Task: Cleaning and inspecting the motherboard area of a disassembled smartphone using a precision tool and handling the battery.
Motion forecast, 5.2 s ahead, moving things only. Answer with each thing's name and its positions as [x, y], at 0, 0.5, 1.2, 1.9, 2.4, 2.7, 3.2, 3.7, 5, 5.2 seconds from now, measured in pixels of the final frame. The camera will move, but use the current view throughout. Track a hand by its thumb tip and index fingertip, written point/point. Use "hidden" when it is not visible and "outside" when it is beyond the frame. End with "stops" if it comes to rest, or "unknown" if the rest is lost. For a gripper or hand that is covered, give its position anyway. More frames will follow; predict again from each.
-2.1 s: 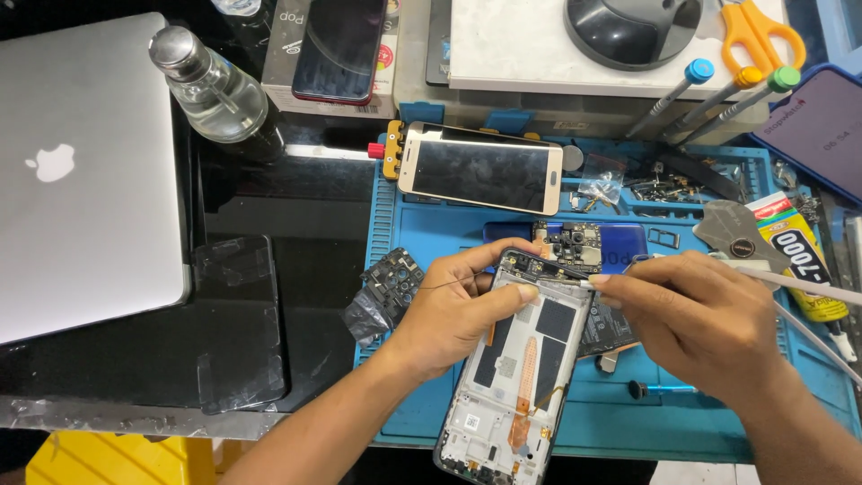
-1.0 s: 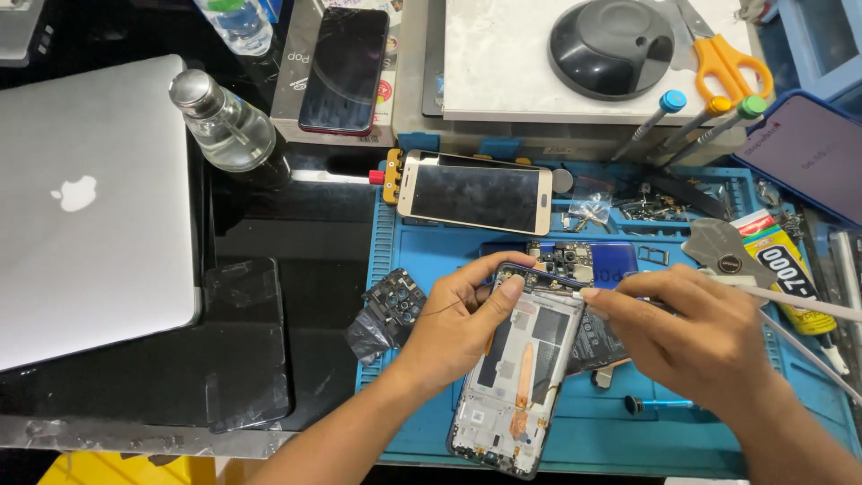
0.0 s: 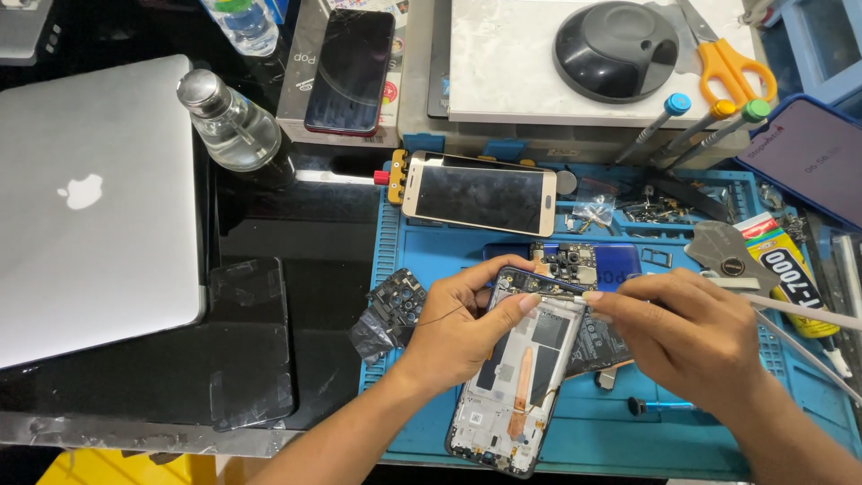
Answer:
left hand: [535, 298]/[541, 275] [546, 312]/[544, 263] [546, 306]/[545, 268] [537, 304]/[541, 275] [542, 298]/[542, 272] [535, 293]/[533, 261] [534, 292]/[529, 258] [531, 292]/[528, 259] [544, 310]/[536, 246] [542, 310]/[534, 243]

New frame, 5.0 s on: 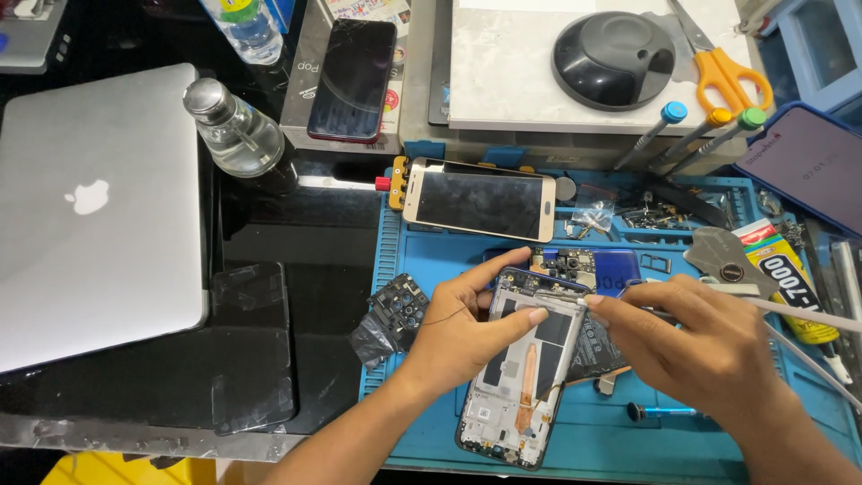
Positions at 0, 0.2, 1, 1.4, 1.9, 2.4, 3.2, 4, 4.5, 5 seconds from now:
disassembled smartphone frame: [523, 369] [522, 371] [524, 375] [524, 377] [522, 378] [520, 378] [522, 370] [529, 390] [539, 392] [536, 390]
silver precision knife: [582, 302] [582, 302] [581, 302] [580, 302] [579, 303] [577, 305] [603, 296] [598, 331] [582, 350] [583, 342]
left hand: [542, 314]/[535, 250] [540, 314]/[533, 248] [542, 313]/[536, 247] [540, 315]/[540, 269] [538, 316]/[538, 274] [536, 306]/[537, 278] [535, 299]/[534, 267] [557, 328]/[559, 269] [549, 326]/[550, 261] [546, 323]/[549, 259]
right hand: [609, 318]/[597, 306] [606, 321]/[595, 306] [615, 312]/[598, 304] [617, 308]/[596, 304] [617, 308]/[596, 303] [615, 310]/[595, 308] [624, 307]/[620, 293] [591, 326]/[579, 303] [583, 328]/[576, 310] [574, 328]/[579, 306]

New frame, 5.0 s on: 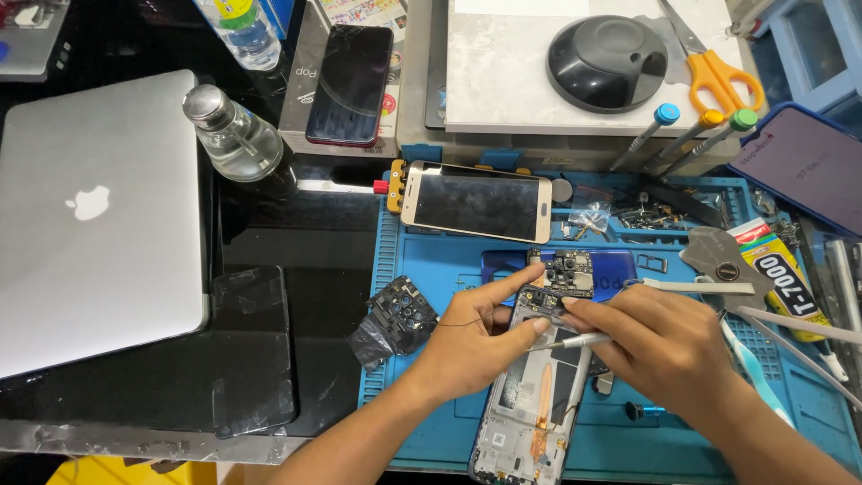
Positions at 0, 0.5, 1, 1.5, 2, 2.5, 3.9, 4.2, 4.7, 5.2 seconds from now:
silver precision knife: [579, 341] [609, 337] [610, 326] [579, 325] [569, 332] [587, 307] [593, 308] [573, 335] [565, 347] [563, 361]
left hand: [543, 322]/[545, 259] [542, 323]/[547, 261] [535, 317]/[543, 259] [533, 315]/[543, 263] [533, 315]/[543, 262] [535, 315]/[544, 258] [537, 322]/[545, 266] [540, 338]/[558, 277] [554, 337]/[558, 277] [550, 341]/[562, 278]
right hand: [570, 327]/[574, 306] [581, 333]/[586, 302] [597, 322]/[589, 301] [587, 325]/[574, 303] [582, 319]/[574, 307] [577, 319]/[581, 295] [575, 328]/[578, 294] [567, 339]/[563, 313] [561, 341]/[565, 322] [570, 343]/[567, 330]

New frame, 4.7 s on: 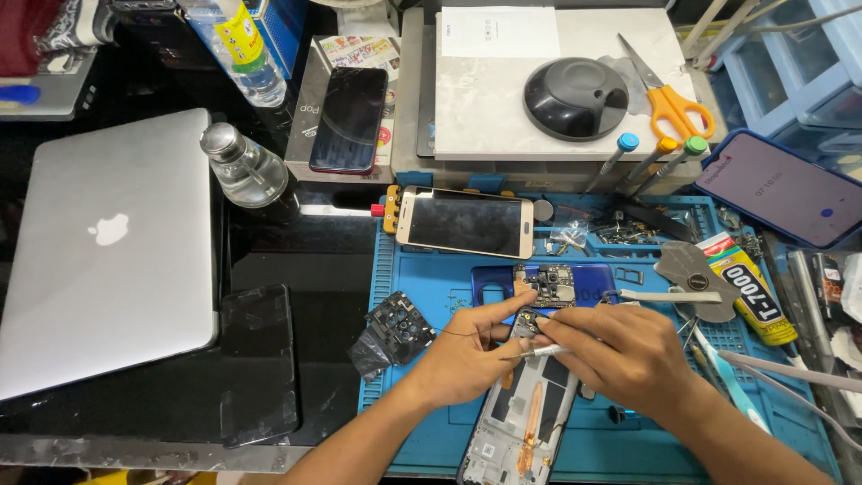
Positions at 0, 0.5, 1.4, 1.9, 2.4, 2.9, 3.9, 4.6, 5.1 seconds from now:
disassembled smartphone frame: [521, 403] [524, 404] [524, 386] [526, 381] [530, 388] [528, 387] [525, 382] [528, 392] [528, 394]
silver precision knife: [547, 350] [545, 364] [590, 336] [575, 338] [570, 326] [573, 325] [578, 330] [569, 359] [563, 376]
left hand: [536, 341]/[540, 288] [532, 345]/[543, 288] [522, 318]/[531, 276] [525, 318]/[533, 282] [531, 326]/[530, 269] [530, 325]/[529, 268] [526, 320]/[536, 284] [528, 336]/[536, 285] [531, 337]/[540, 286]
right hand: [544, 345]/[546, 327] [552, 347]/[548, 335] [566, 331]/[569, 299] [559, 328]/[564, 305] [565, 320]/[567, 304] [571, 320]/[567, 304] [564, 322]/[569, 308] [547, 348]/[552, 302] [550, 341]/[545, 318]

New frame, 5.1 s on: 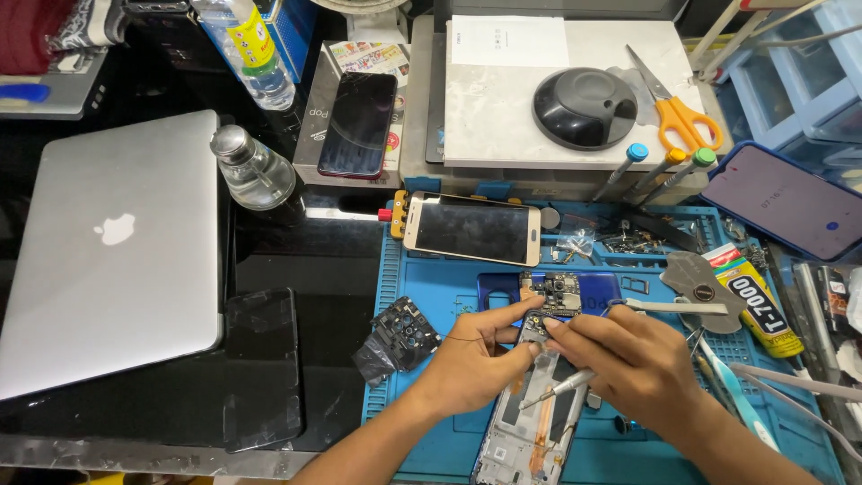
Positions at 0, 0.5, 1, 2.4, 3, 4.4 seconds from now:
silver precision knife: [570, 384] [590, 369] [585, 357] [586, 357] [588, 350] [591, 352]
left hand: [538, 344]/[547, 293] [525, 327]/[535, 282] [529, 330]/[537, 284] stops
right hand: [556, 349]/[553, 326] [564, 341]/[572, 313] [562, 334]/[576, 317] [566, 333]/[575, 317] [561, 334]/[573, 318] [569, 336]/[578, 320]

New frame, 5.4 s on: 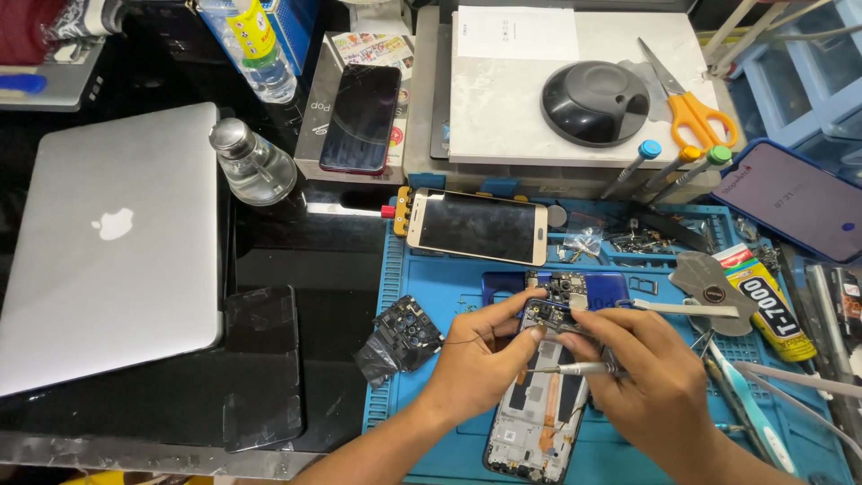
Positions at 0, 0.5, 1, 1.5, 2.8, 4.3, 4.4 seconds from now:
silver precision knife: [582, 368] [589, 360] [582, 366] [578, 370] [600, 384] [623, 340] [623, 340]
left hand: [539, 331]/[547, 288] [542, 330]/[550, 287] [542, 331]/[549, 288] [543, 337]/[552, 291] [545, 335]/[551, 306] [538, 320]/[558, 312] [537, 318]/[554, 320]
right hand: [569, 344]/[578, 311] [584, 331]/[579, 317] [576, 333]/[578, 315] [589, 335]/[566, 324] [582, 352]/[589, 333] [595, 334]/[590, 322] [594, 335]/[590, 324]

